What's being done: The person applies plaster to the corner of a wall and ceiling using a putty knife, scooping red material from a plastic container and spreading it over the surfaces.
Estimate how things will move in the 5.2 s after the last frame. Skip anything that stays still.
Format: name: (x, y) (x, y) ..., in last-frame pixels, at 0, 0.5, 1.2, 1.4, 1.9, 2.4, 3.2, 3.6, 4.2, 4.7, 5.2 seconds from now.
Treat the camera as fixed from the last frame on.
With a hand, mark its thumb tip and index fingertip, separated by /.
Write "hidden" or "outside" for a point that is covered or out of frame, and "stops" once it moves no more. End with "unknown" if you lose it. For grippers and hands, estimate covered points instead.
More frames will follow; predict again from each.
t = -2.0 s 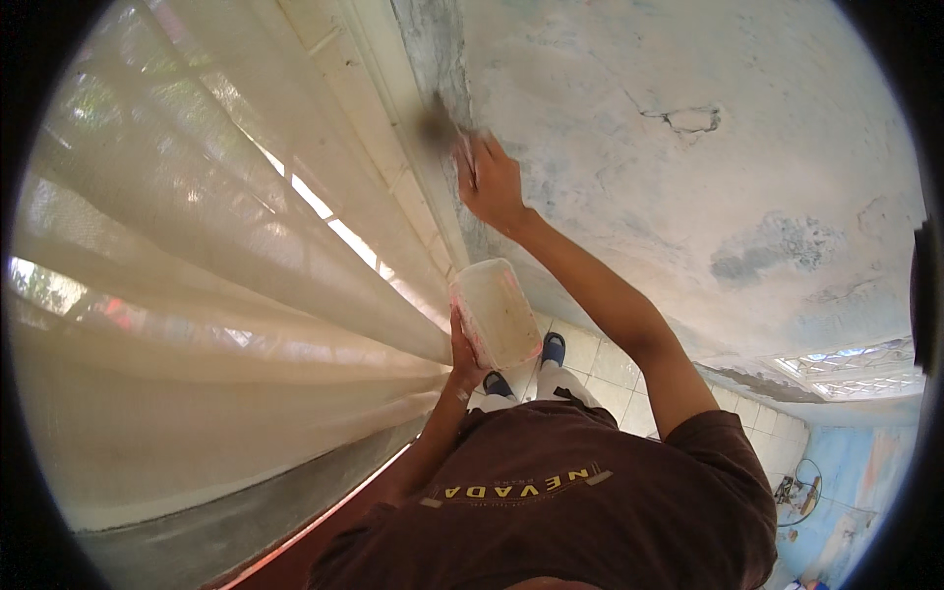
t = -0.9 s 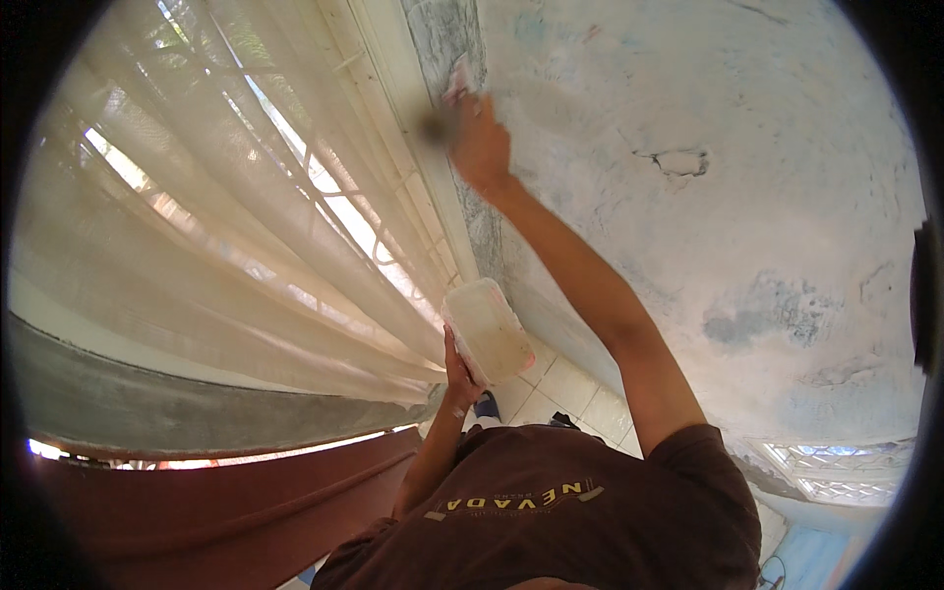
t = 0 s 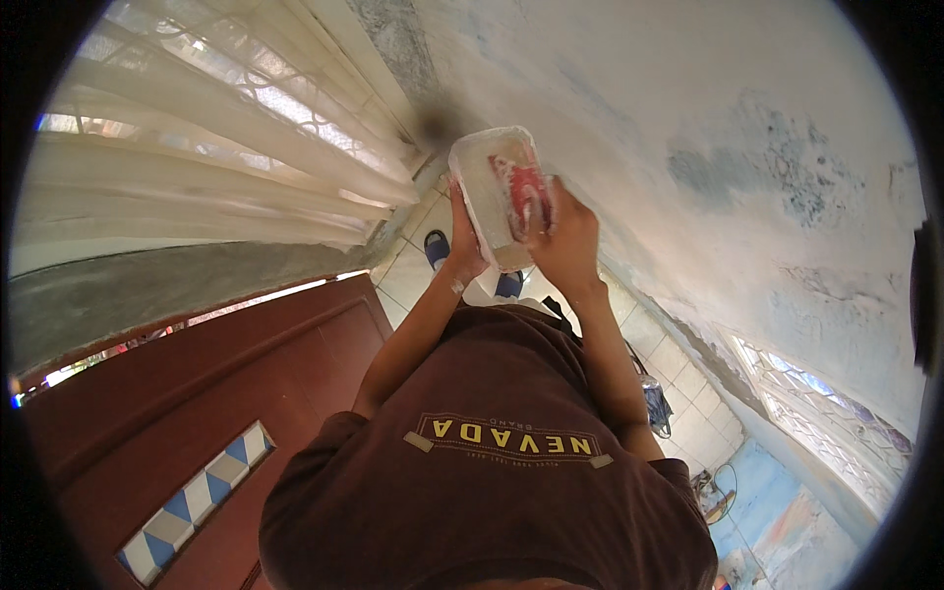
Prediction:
white plastic plaster container: (496, 195) (513, 219) (520, 233) (517, 241) (518, 239) (511, 245) (513, 245) (511, 240) (512, 243) (512, 244) (527, 247)
red putty knife: (522, 192) (534, 222) (518, 256) (538, 229) (505, 267) (519, 251) (525, 255) (510, 252) (528, 243) (535, 231) (545, 246)
left hand: (449, 179)/(502, 166) (470, 209)/(516, 194) (474, 222)/(522, 212) (476, 223)/(523, 213) (471, 233)/(513, 218) (470, 233)/(509, 215) (473, 233)/(512, 218) (469, 232)/(507, 217) (475, 231)/(512, 213) (472, 226)/(512, 212) (491, 229)/(525, 219)
right hand: (529, 200)/(535, 189) (538, 235)/(542, 220) (529, 254)/(534, 239) (540, 246)/(545, 228) (519, 270)/(517, 241) (531, 264)/(534, 245) (533, 267)/(535, 254) (526, 264)/(529, 249) (534, 253)/(537, 242) (538, 247)/(542, 242) (550, 260)/(554, 252)

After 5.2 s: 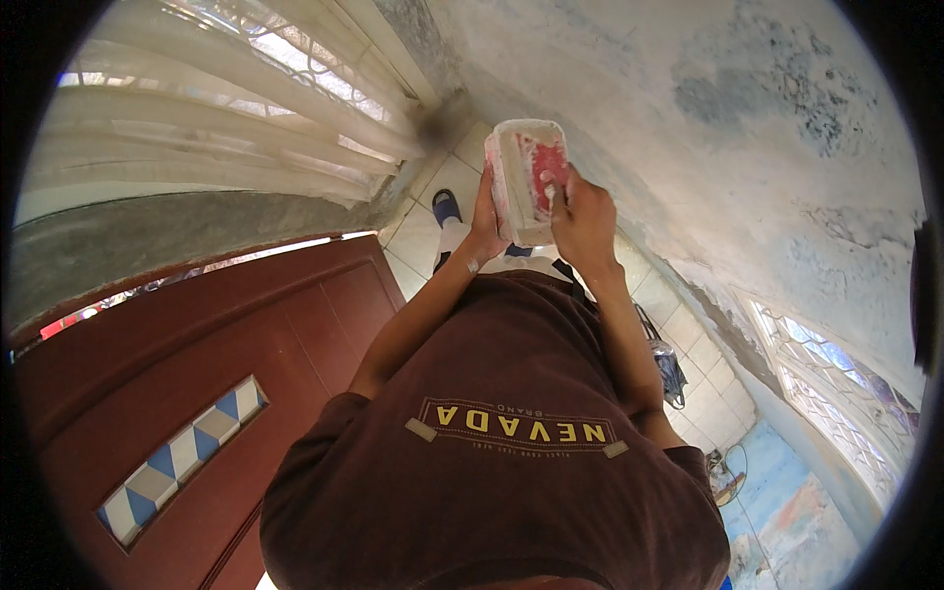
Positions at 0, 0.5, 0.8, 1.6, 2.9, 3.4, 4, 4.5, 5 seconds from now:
white plastic plaster container: (527, 181) (533, 177) (541, 179) (525, 167) (535, 154) (483, 130) (450, 120) (431, 119) (433, 121)
red putty knife: (543, 171) (528, 186) (539, 182) (557, 168) (597, 190) (586, 87) hidden hidden outside
left hand: (487, 162)/(525, 153) (492, 161)/(535, 156) (497, 161)/(534, 156) (489, 155)/(524, 146) (491, 135)/(540, 134) (438, 117)/(478, 102) (411, 96)/(454, 95) (394, 92)/(440, 95) (394, 94)/(440, 95)
right hand: (549, 185)/(554, 179) (546, 196)/(550, 178) (553, 194)/(556, 181) (562, 195)/(569, 186) (604, 205)/(603, 201) (607, 101)/(605, 93) unknown

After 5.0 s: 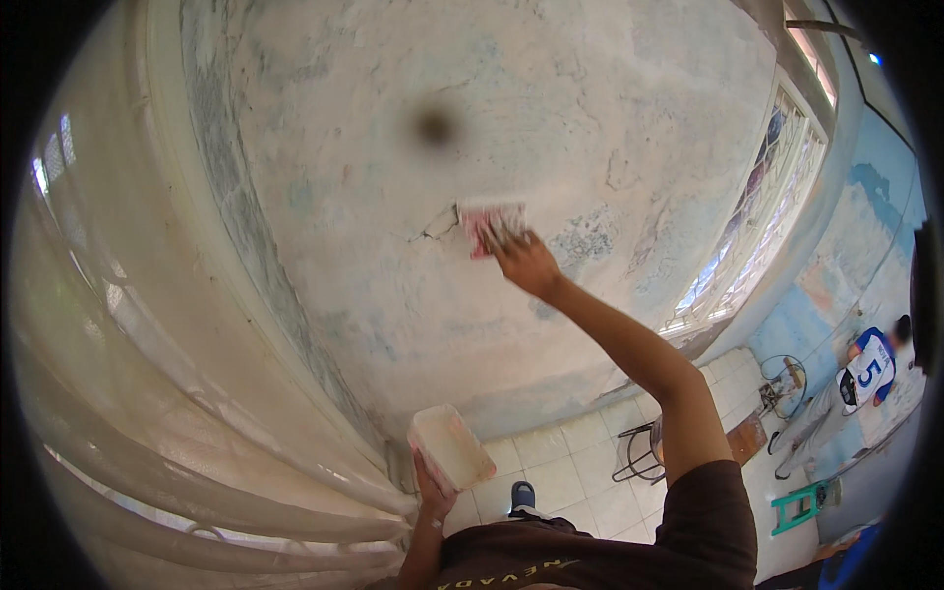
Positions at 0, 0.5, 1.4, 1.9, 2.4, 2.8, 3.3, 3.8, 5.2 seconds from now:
white plastic plaster container: (451, 448) (458, 445) (462, 449) (465, 450) (484, 442) (479, 441) (487, 435) (467, 446) (471, 414)
red putty knife: (491, 227) (493, 8) (531, 117) (579, 99) (522, 192) outside (515, 176) outside outside
left hand: (414, 451)/(437, 432) (422, 447)/(443, 428) (428, 455)/(447, 434) (431, 452)/(449, 432) (447, 449)/(464, 425) (445, 448)/(461, 424) (458, 448)/(467, 420) (439, 456)/(445, 426) (435, 421)/(449, 400)
right hand: (505, 244)/(488, 218) (529, 35)/(504, 15) (548, 151)/(533, 130) (597, 122)/(587, 105) (536, 206)/(519, 187) (611, 5)/outside (548, 175)/(517, 159) (499, 3)/outside outside

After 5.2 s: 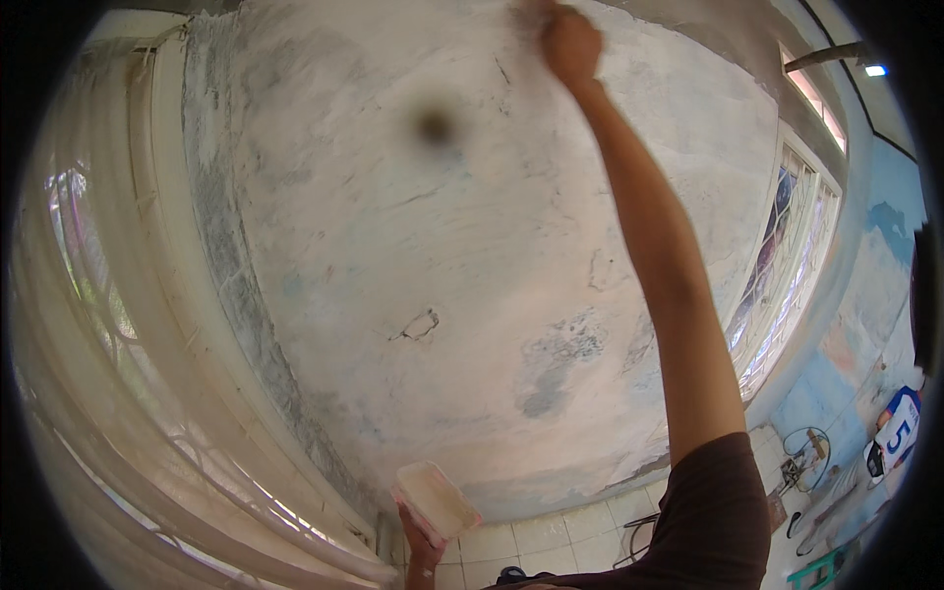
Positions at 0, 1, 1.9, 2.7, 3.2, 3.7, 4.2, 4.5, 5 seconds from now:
white plastic plaster container: (435, 503) (387, 526) (365, 553) (371, 548) (376, 553) (375, 552) (376, 554) (381, 558) (377, 565)
red putty knife: (534, 18) (315, 253) (287, 275) (237, 349) (255, 306) (330, 477) (235, 337) (337, 485) (259, 395)
left hand: (397, 505)/(416, 488) (353, 533)/(370, 511) (327, 560)/(349, 539) (353, 574)/(355, 548) (357, 579)/(359, 552) (359, 575)/(357, 551) (361, 579)/(357, 553) stops
right hand: (545, 26)/(536, 12) (352, 227)/(314, 228) (294, 281)/(283, 268) (267, 375)/(251, 366) (269, 317)/(259, 308) (350, 480)/(325, 469) (255, 357)/(245, 342) (350, 487)/(332, 477) (279, 409)/(271, 400)

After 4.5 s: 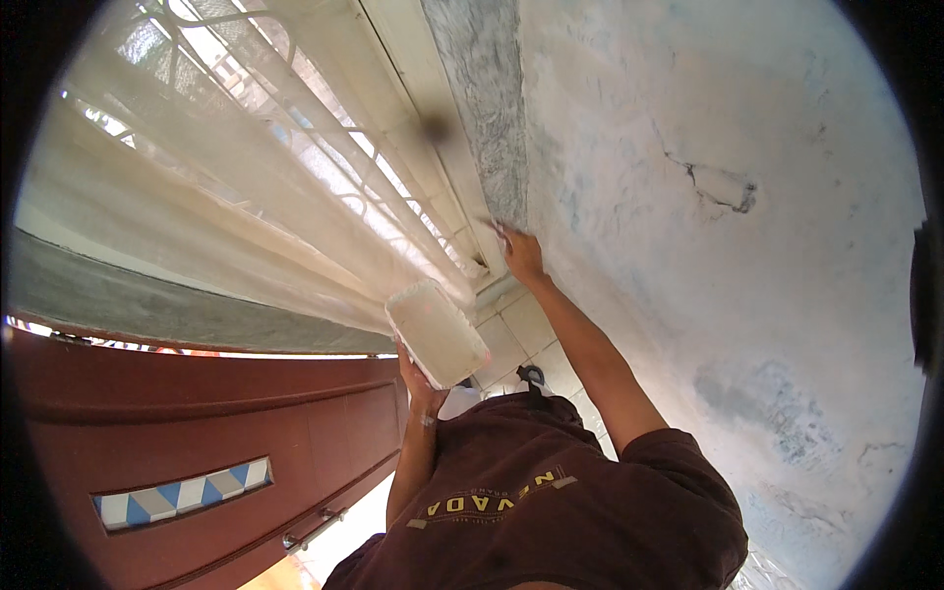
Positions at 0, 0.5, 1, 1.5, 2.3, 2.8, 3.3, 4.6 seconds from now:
white plastic plaster container: (438, 335) (427, 337) (432, 344) (455, 338) (452, 386) (483, 407) (486, 422) (506, 453)
red putty knife: (496, 230) (466, 94) (530, 286) (467, 350) (454, 395) (502, 429) (547, 463) (607, 390)
left hand: (400, 338)/(431, 318) (391, 338)/(424, 317) (393, 333)/(421, 327) (426, 306)/(466, 314) (441, 354)/(473, 371) (470, 377)/(502, 389) (465, 400)/(496, 403) (482, 438)/(497, 439)
right hand: (506, 243)/(498, 220) (482, 123)/(478, 108) (535, 292)/(539, 285) (475, 353)/(491, 335) (455, 402)/(464, 398) (504, 437)/(514, 432) (559, 483)/(558, 472) (612, 385)/(613, 379)

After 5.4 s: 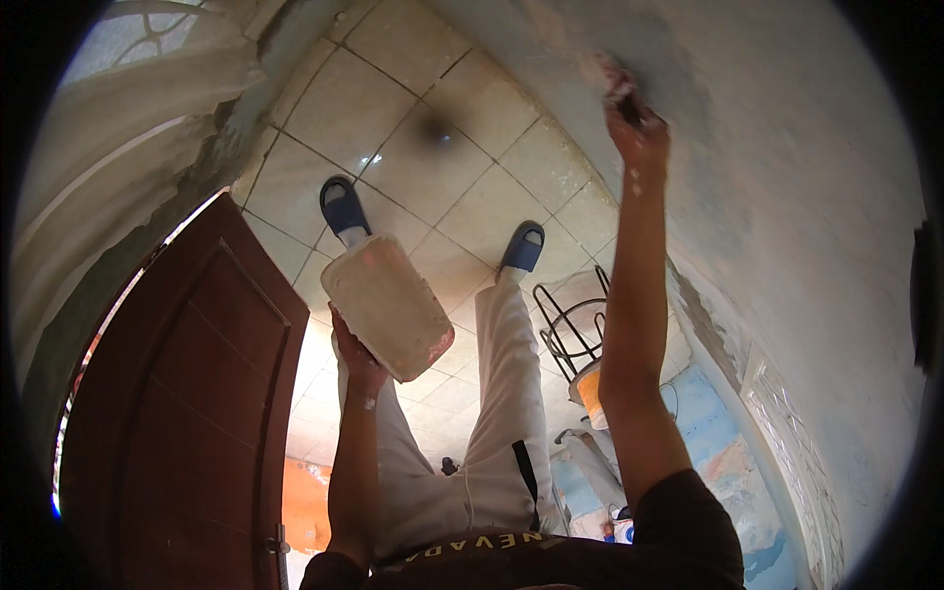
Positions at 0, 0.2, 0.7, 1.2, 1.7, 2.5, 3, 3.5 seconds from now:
white plastic plaster container: (388, 308) (406, 310) (416, 313) (428, 317) (453, 280) (449, 235) (401, 232) (407, 237)
red putty knife: (619, 86) (698, 175) (632, 121) (587, 130) (606, 292) (578, 226) (654, 161) (623, 118)
left hand: (333, 312)/(359, 289) (348, 310)/(376, 289) (359, 314)/(381, 294) (373, 316)/(402, 296) (402, 259)/(435, 243) (399, 221)/(438, 201) (353, 223)/(383, 205) (361, 223)/(391, 205)
right hand: (646, 93)/(637, 75) (696, 189)/(692, 163) (647, 142)/(646, 132) (606, 122)/(596, 111) (622, 318)/(625, 303) (576, 252)/(577, 238) (645, 158)/(643, 141) (620, 116)/(619, 114)

